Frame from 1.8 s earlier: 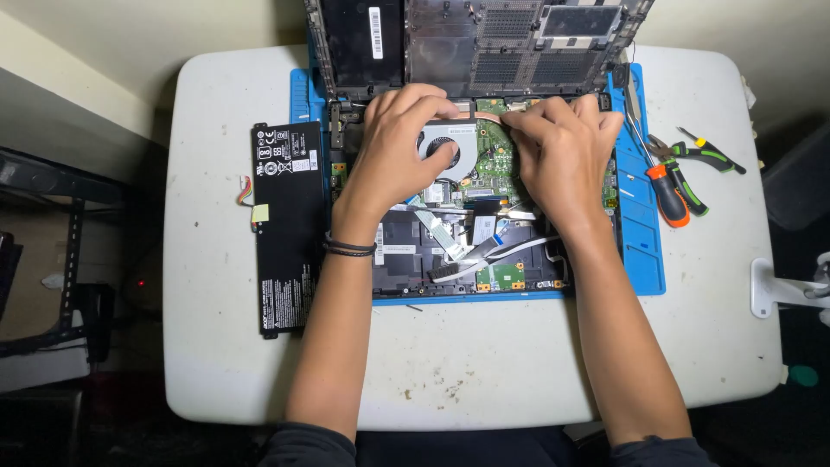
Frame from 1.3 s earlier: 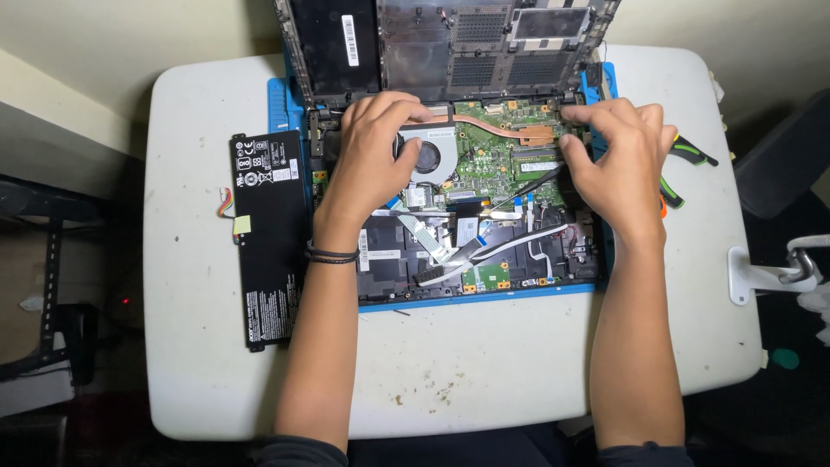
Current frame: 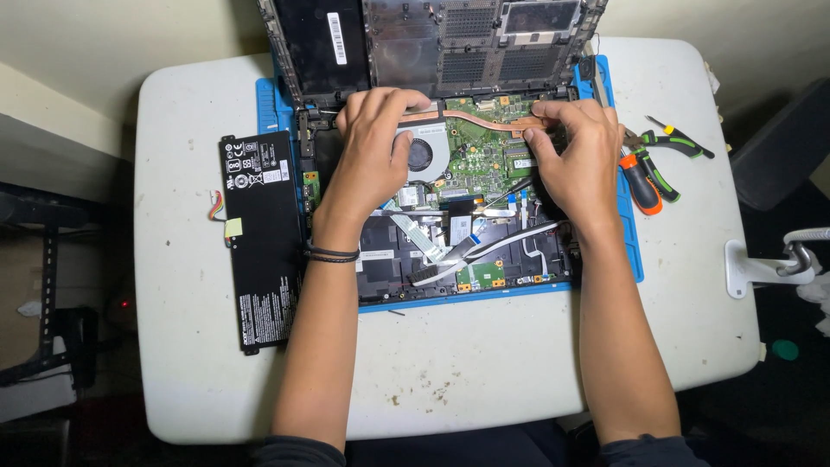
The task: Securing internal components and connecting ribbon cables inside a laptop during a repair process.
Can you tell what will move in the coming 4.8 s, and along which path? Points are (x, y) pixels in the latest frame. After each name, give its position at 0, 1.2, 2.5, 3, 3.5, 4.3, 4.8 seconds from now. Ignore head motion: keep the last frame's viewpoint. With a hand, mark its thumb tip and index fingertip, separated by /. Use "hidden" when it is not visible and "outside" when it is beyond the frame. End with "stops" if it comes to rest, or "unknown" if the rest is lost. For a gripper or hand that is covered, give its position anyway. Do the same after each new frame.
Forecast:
left hand: (407, 138)/(426, 108) (403, 135)/(396, 102) (407, 133)/(402, 103) (408, 133)/(403, 101) (408, 133)/(403, 103) (402, 130)/(400, 101) (385, 126)/(397, 103)
right hand: (529, 135)/(535, 114) (518, 137)/(532, 117) (519, 138)/(529, 120) (517, 139)/(529, 118) (517, 140)/(530, 120) (520, 135)/(531, 121) (469, 152)/(470, 144)

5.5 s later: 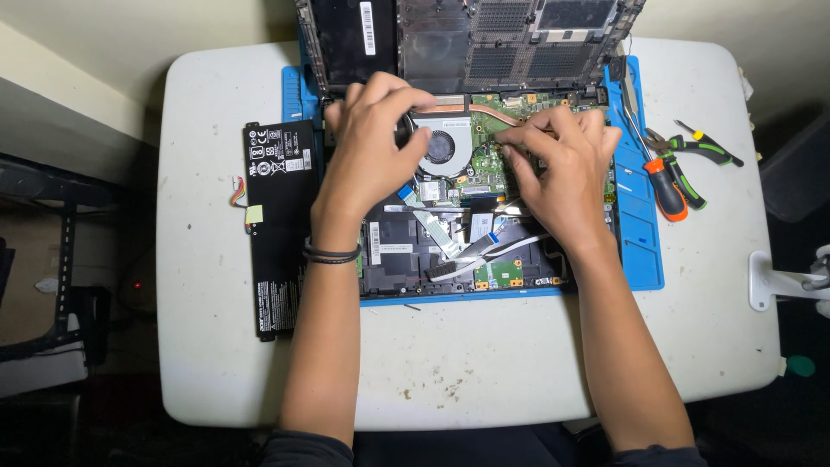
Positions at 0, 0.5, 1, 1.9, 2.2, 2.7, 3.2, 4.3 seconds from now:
cooling fan with copper heat pipe: (459, 127) (496, 113) stops
left hand: (424, 130)/(436, 109) (477, 159)/(479, 151) (476, 155)/(473, 157) (477, 153)/(472, 153) (479, 151)/(474, 154) (483, 152)/(478, 154) (484, 147)/(479, 155) (479, 155)/(475, 156)
right hand: (504, 143)/(498, 139) (500, 154)/(497, 155) (509, 154)/(507, 152) (501, 157)/(498, 157) stops

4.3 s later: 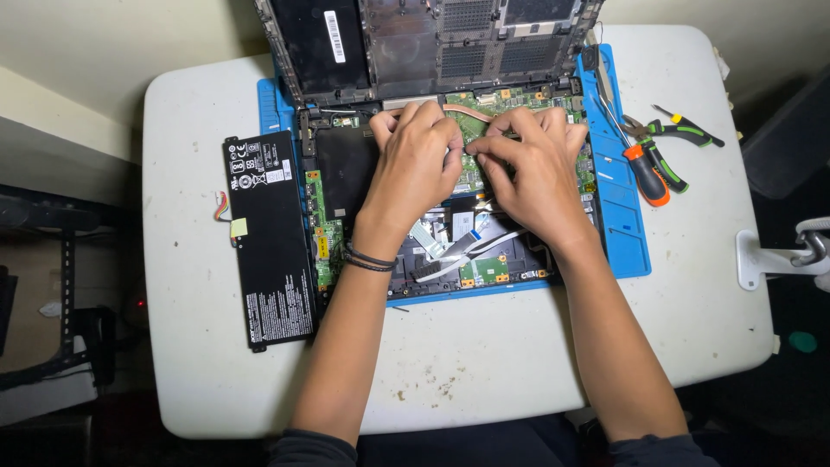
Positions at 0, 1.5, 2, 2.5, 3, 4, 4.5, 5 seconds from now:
black precision screwdriver with blue cap: hidden (529, 179) (539, 168) (539, 160) (531, 165) (573, 137) (640, 73) (609, 70)
metal tweezers: hidden hidden (440, 208) (440, 194) (432, 200) (356, 135) (361, 135) (364, 131)
left hand: (454, 154)/(449, 156) (444, 168)/(453, 167) (457, 215)/(453, 218) (448, 204)/(456, 192) (439, 197)/(450, 208) (351, 169)/(353, 133) (356, 176)/(358, 149) (349, 184)/(359, 147)
right hand: (478, 157)/(473, 155) (526, 198)/(527, 180) (524, 178)/(532, 167) (528, 161)/(523, 168) (516, 168)/(515, 170) (570, 134)/(567, 132) (664, 54)/(721, 53) (631, 29)/outside

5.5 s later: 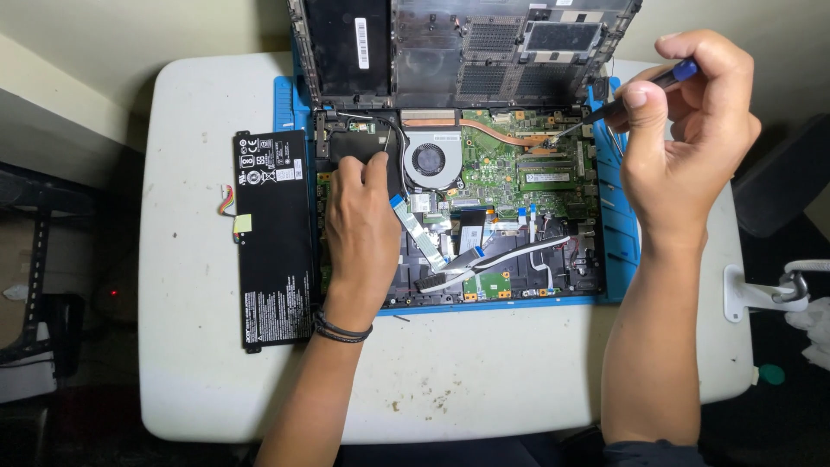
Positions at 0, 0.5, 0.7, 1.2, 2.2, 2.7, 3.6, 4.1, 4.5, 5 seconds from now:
black precision screwdriver with blue cap: (620, 105) (610, 109) (607, 113) (601, 113) (604, 98) (602, 102) (605, 96) (600, 101) (601, 100) (636, 103)
right hand: (641, 71)/(668, 54) (636, 77)/(653, 62) (630, 82)/(648, 69) (608, 87)/(627, 76) (630, 73)/(634, 31) (609, 67)/(623, 64) (633, 77)/(628, 32) (629, 73)/(629, 31) (626, 73)/(626, 38) (674, 65)/(685, 53)

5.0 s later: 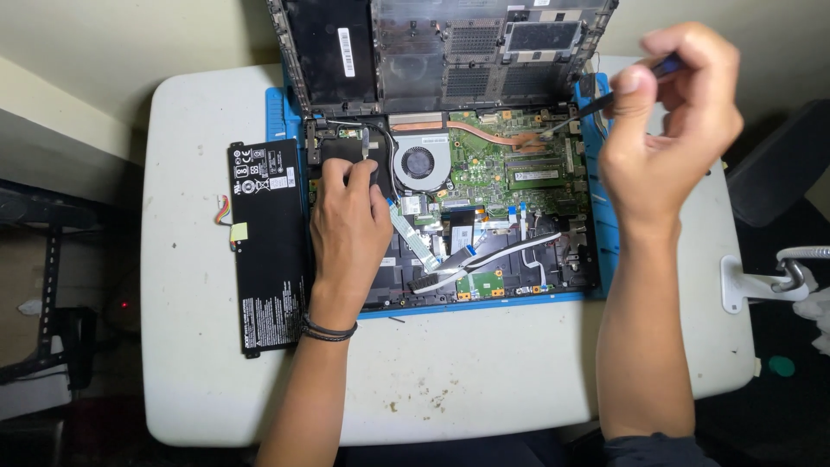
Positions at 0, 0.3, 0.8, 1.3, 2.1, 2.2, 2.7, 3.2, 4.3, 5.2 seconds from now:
black precision screwdriver with blue cap: (607, 100) (640, 103) (639, 105) (628, 108) (628, 108) (625, 107) (629, 105) (631, 93) (625, 106) (624, 104)
right hand: (639, 61)/(651, 49) (678, 60)/(688, 49) (675, 62)/(683, 51) (657, 69)/(658, 65) (661, 70)/(662, 65) (653, 68)/(656, 60) (648, 56)/(665, 51) (669, 54)/(655, 29) (646, 49)/(652, 70) (647, 60)/(655, 71)

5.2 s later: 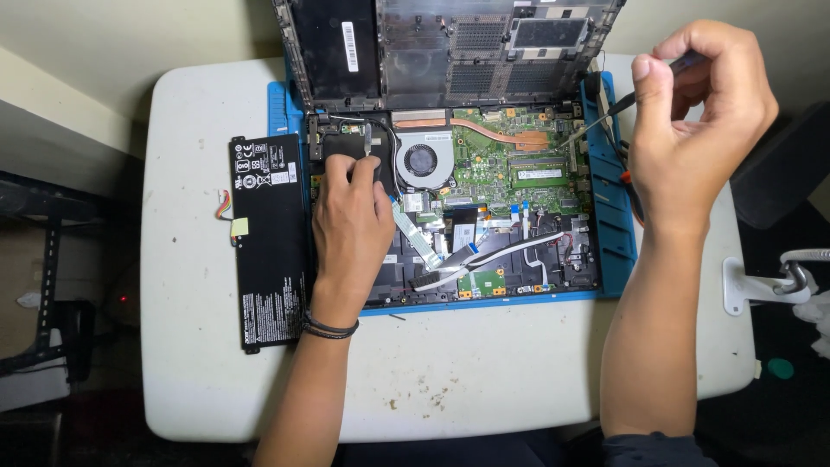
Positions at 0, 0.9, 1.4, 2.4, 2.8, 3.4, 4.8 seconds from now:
black precision screwdriver with blue cap: (629, 100) (631, 97) (625, 98) (595, 90) (595, 91) (591, 95) (585, 86)
right hand: (653, 56)/(661, 66) (651, 65)/(665, 53) (650, 65)/(661, 50) (626, 57)/(640, 48) (623, 58)/(638, 51) (620, 61)/(633, 55) (614, 65)/(606, 23)

